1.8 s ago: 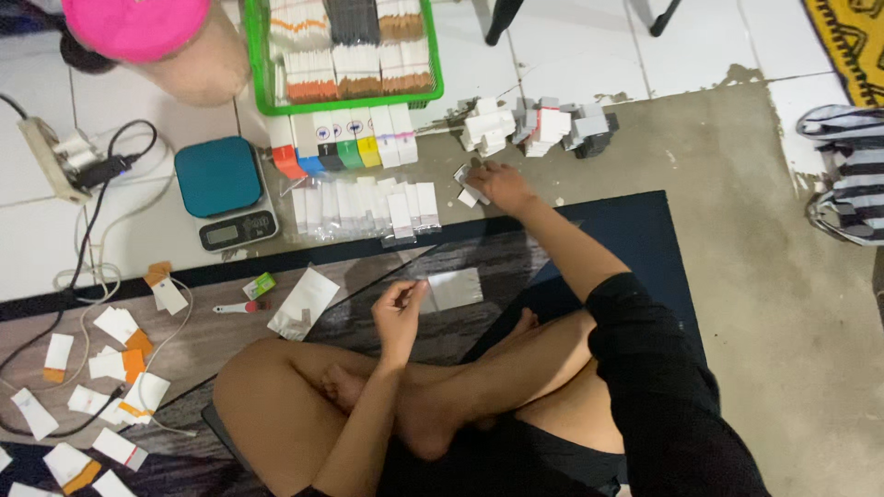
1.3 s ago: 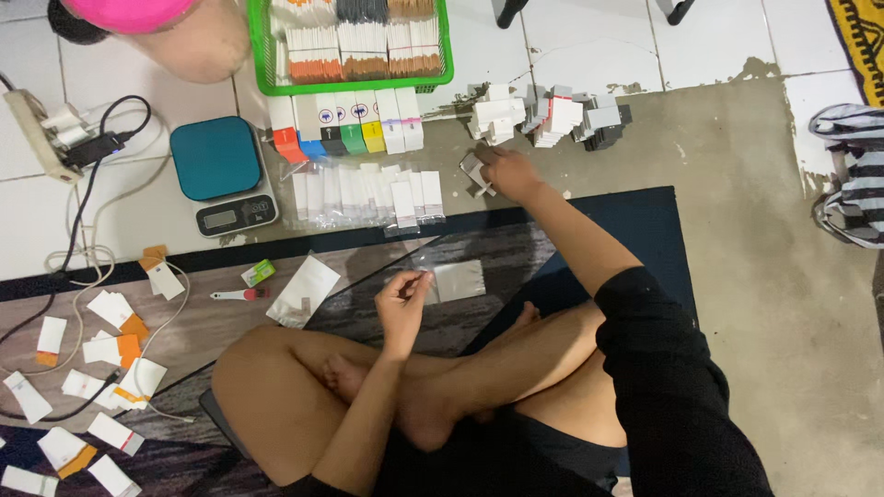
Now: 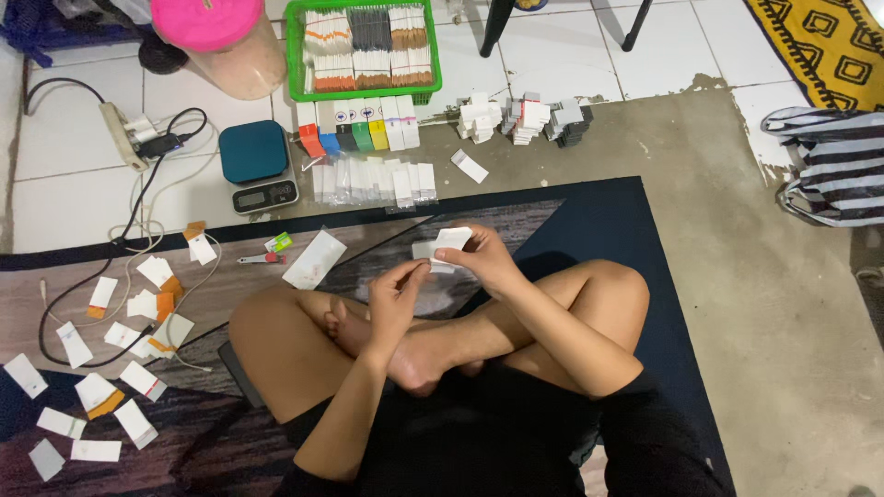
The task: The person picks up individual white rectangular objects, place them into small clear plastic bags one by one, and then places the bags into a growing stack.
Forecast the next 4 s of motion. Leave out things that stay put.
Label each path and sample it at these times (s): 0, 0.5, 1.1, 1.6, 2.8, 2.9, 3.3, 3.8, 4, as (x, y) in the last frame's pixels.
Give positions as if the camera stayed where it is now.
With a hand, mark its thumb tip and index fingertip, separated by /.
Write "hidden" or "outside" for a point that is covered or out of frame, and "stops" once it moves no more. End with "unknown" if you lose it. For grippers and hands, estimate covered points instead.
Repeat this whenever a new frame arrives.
small bundle of white cards: (450, 244) (452, 251) (429, 278) (446, 282) (466, 199) (458, 178) (427, 182) stops
small clear plastic bag: (430, 262) (433, 275) (425, 284) (441, 287) (465, 204) (457, 182) (426, 185) stops
left hand: (426, 265)/(429, 262) (440, 273)/(434, 264) (431, 257)/(429, 251) (441, 282)/(437, 273) (442, 266)/(437, 256) stops
right hand: (432, 255)/(444, 250) (453, 238)/(457, 223) (444, 260)/(440, 252) (449, 268)/(440, 262) (461, 200)/(467, 201) (454, 178)/(463, 178) (472, 173)/(481, 163) stops

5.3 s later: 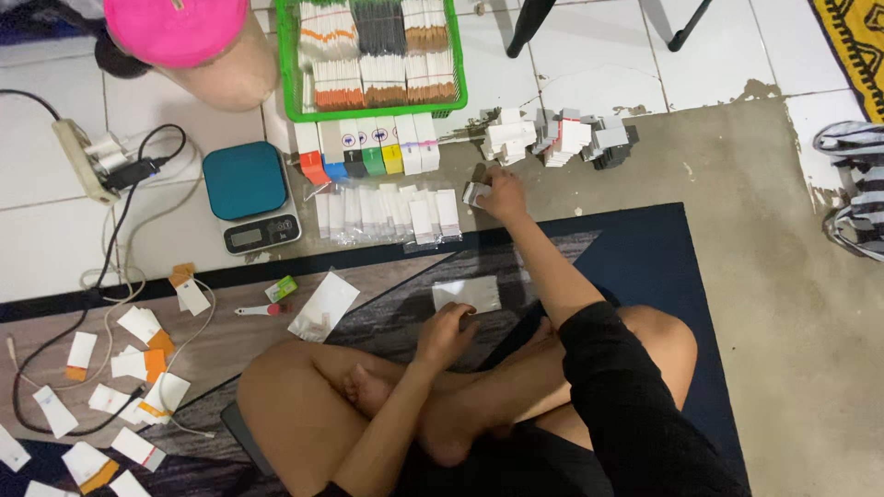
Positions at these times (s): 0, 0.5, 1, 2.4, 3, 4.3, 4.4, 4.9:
small bundle of white cards: (477, 195) (465, 265) (462, 271) (459, 267) (463, 264) (509, 303) stops
left hand: (478, 325)/(475, 314) (458, 297)/(448, 281) (450, 284)/(441, 261) (445, 273)/(442, 264) (446, 268)/(445, 263) (482, 301)/(467, 294) (489, 301)/(469, 293) (476, 289)/(470, 284)
right hand: (480, 197)/(487, 178) (469, 264)/(462, 255) (478, 269)/(475, 262) (472, 270)/(468, 260) (473, 263)/(474, 259) (501, 303)/(498, 289) (501, 300)/(497, 288) (503, 294)/(498, 282)

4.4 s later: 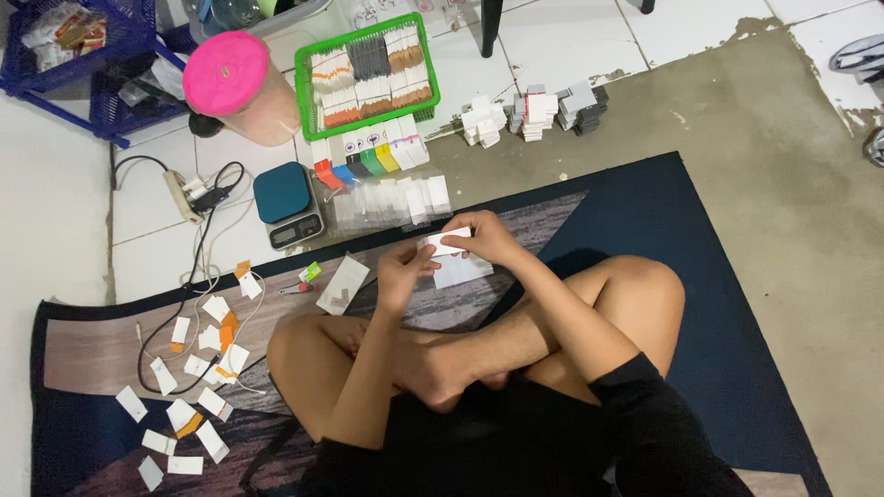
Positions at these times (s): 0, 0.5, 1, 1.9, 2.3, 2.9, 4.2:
small bundle of white cards: (447, 242) (445, 237) (442, 234) (434, 234) (435, 234) (452, 224) (483, 200)
left hand: (435, 244)/(428, 245) (423, 235)/(422, 233) (429, 237)/(427, 239) (420, 236)/(422, 232) (423, 237)/(424, 233) (428, 228)/(430, 228) (466, 264)/(458, 256)
right hand: (443, 241)/(441, 233) (446, 236)/(443, 229) (443, 249)/(437, 215) (440, 235)/(439, 239) (440, 234)/(442, 235) (458, 224)/(455, 219) (493, 198)/(491, 199)

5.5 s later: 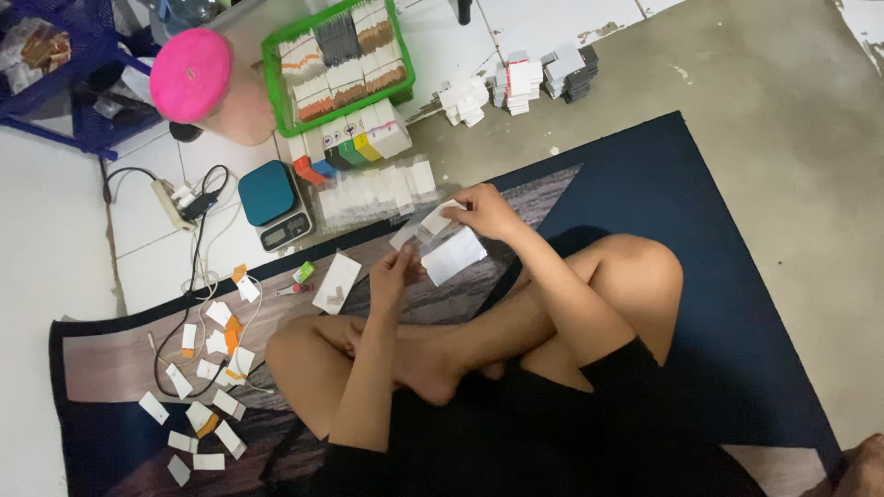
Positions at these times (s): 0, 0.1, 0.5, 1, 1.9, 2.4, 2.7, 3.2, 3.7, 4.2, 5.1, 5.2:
small bundle of white cards: (442, 217) (438, 217) (435, 204) (433, 233) (425, 209) (427, 203) (421, 215) (423, 226) (420, 227) (418, 251) (429, 221) (428, 214)
small clear plastic bag: (412, 233) (417, 235) (414, 226) (422, 245) (414, 230) (394, 220) (406, 224) (414, 233) (419, 231) (418, 255) (429, 223) (429, 218)
left hand: (411, 249)/(417, 260) (401, 244)/(413, 260) (400, 238)/(409, 237) (421, 240)/(421, 237) (402, 233)/(405, 231) (405, 230)/(399, 231) (400, 234)/(390, 231) (396, 228)/(398, 228) (411, 240)/(404, 234) (415, 230)/(411, 224) (421, 224)/(419, 224) (426, 215)/(419, 218)
right hand: (442, 208)/(462, 219) (438, 212)/(459, 225) (442, 197)/(440, 199) (429, 232)/(423, 228) (430, 205)/(423, 199) (438, 200)/(431, 193) (431, 207)/(418, 204) (433, 219)/(421, 214) (433, 216)/(428, 197) (420, 225)/(420, 222) (438, 194)/(437, 178) (431, 207)/(429, 188)

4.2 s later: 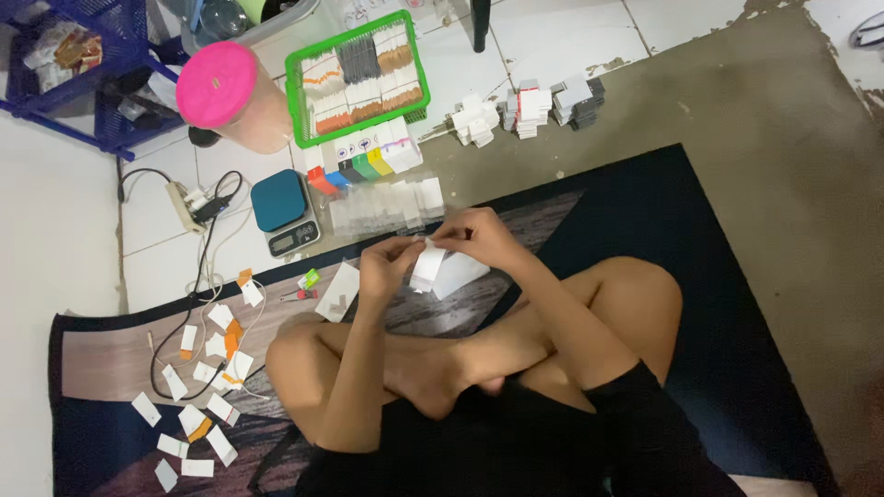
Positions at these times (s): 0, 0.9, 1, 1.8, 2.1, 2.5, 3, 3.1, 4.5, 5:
small bundle of white cards: (428, 265) (440, 236) (439, 230) (419, 181) (412, 196) (410, 200) hidden hidden hidden hidden
small clear plastic bag: (427, 269) (438, 239) (439, 234) (417, 188) (410, 201) (410, 206) hidden hidden hidden hidden
small clear plastic bag: hidden hidden hidden (461, 266) (461, 266) (461, 266) (450, 276) (451, 267) (500, 289) (656, 197)
left hand: (425, 245)/(420, 239) (430, 239)/(428, 240) (435, 231)/(428, 234) (414, 197)/(409, 200) (412, 218)/(402, 219) (444, 268)/(427, 260) (439, 275)/(437, 272) (440, 273)/(438, 270) (350, 243)/(296, 230) (224, 279)/(151, 270)
right hand: (431, 240)/(431, 237) (449, 212)/(449, 196) (441, 223)/(440, 206) (495, 175)/(489, 169) (493, 173)/(487, 168) (487, 186)/(482, 183) (461, 252)/(465, 234) (457, 260)/(462, 235) (508, 258)/(511, 256) (645, 159)/(651, 158)

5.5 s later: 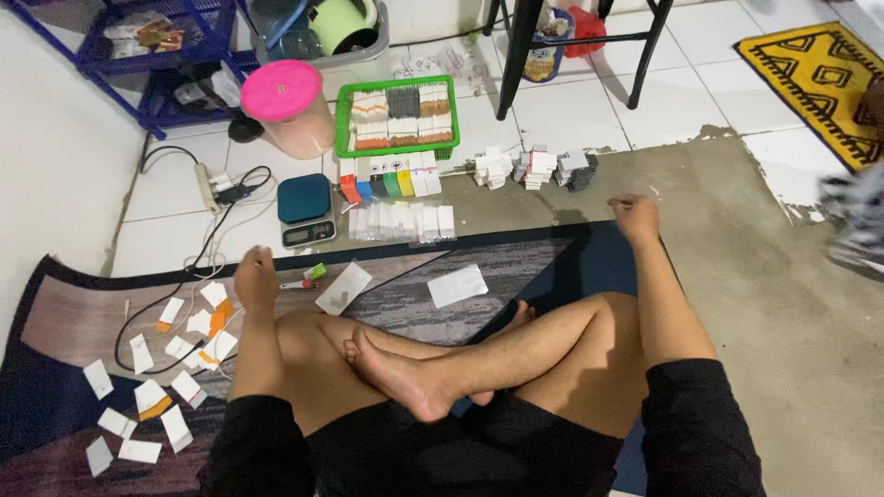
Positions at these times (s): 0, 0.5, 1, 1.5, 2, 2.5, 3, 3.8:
small clear plastic bag: (620, 204) (546, 225) (558, 239) (524, 241) (483, 243) (441, 294) (419, 271) (437, 282)
left hand: (271, 253)/(259, 245) (334, 282)/(332, 285) (336, 282)/(330, 291) (334, 281)/(329, 288) (382, 267)/(383, 270) (434, 272)/(434, 273) (439, 269)/(436, 268) (447, 291)/(442, 290)
right hand: (617, 205)/(612, 201) (555, 229)/(558, 237) (565, 237)/(563, 238) (652, 84)/(698, 32) (491, 245)/(492, 258) (446, 297)/(448, 309) (500, 204)/(530, 174) (447, 288)/(449, 288)

